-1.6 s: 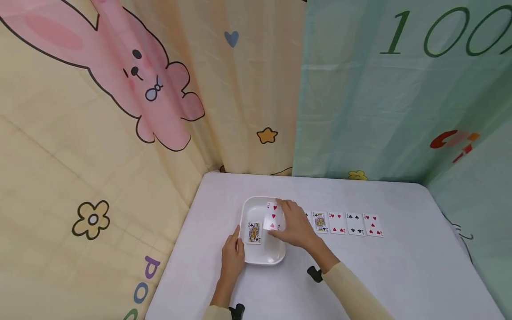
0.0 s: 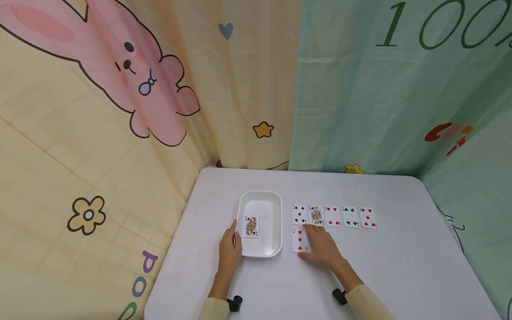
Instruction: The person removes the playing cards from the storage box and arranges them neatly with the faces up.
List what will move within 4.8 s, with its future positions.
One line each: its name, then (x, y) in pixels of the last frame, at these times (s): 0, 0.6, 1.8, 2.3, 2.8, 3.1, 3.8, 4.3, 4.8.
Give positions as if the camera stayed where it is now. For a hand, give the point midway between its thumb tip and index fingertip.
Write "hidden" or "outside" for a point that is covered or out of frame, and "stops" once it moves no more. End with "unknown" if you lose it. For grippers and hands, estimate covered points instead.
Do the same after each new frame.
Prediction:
queen of spades card: (251, 226) (251, 226) (251, 226) (251, 226) (251, 227) (250, 223) (290, 212) (324, 234) (319, 238)
right hand: (300, 241) (297, 219) (245, 226) (247, 230) (247, 229) (246, 225) (290, 214) (324, 236) (319, 242)

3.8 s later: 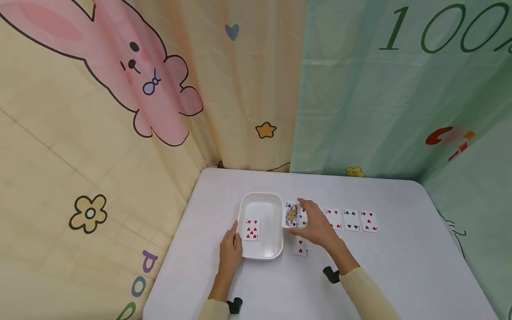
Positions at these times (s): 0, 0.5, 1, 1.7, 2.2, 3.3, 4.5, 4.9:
queen of spades card: (291, 214) (325, 236) (320, 241) stops
right hand: (291, 216) (325, 239) (319, 244) (321, 244) (319, 223) (252, 220) (248, 230) (248, 224)

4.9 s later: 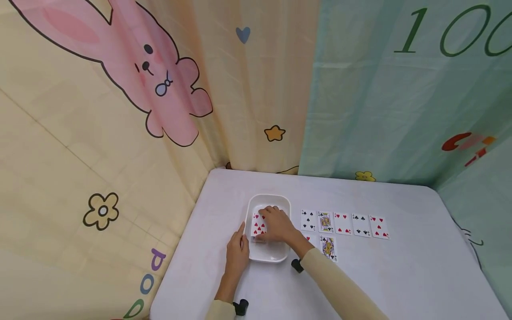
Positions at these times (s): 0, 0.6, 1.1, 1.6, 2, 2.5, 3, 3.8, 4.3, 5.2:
eight of hearts card: (259, 224) (298, 210) (344, 232) (348, 248) stops
right hand: (255, 226) (296, 213) (344, 234) (347, 250) (347, 251) (348, 252) (349, 235) (295, 211) (265, 218) (256, 232)

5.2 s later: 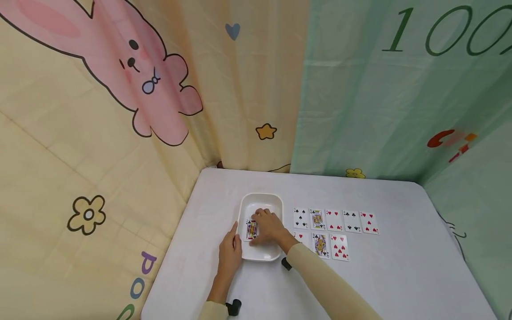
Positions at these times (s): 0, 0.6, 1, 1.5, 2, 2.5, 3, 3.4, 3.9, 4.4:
black king card: (252, 230) (252, 228) (261, 218) (301, 216) (346, 233) (361, 248) stops
right hand: (249, 231) (249, 229) (258, 221) (299, 219) (348, 237) (362, 251) (362, 251) (362, 252) (352, 235) (308, 212)

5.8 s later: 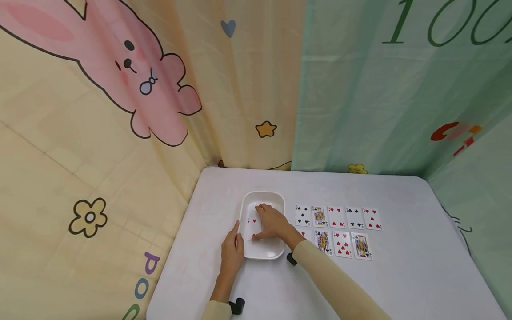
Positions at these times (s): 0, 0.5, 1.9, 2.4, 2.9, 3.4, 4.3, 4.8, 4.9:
two of hearts card: (254, 228) (254, 228) (295, 211) (354, 221) (378, 243) (380, 247) stops
right hand: (251, 225) (251, 231) (295, 212) (356, 225) (382, 247) (383, 251) (381, 233) (343, 208) (332, 206)

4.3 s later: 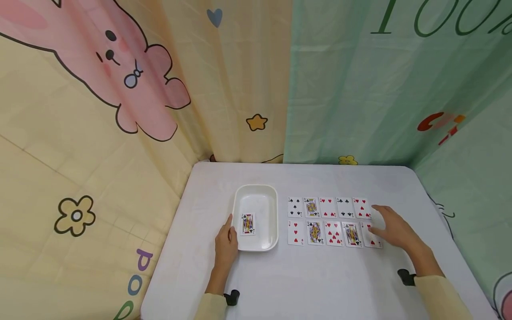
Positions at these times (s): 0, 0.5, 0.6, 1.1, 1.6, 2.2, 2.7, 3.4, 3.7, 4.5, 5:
black king card: (248, 224) (248, 224) (248, 224) (248, 224) (248, 224) (248, 224) (247, 225) (260, 210) (304, 195) (385, 222) (392, 232)
right hand: (371, 220) (334, 197) (323, 196) (274, 196) (247, 212) (247, 223) (247, 227) (262, 211) (307, 197) (391, 227) (398, 236)

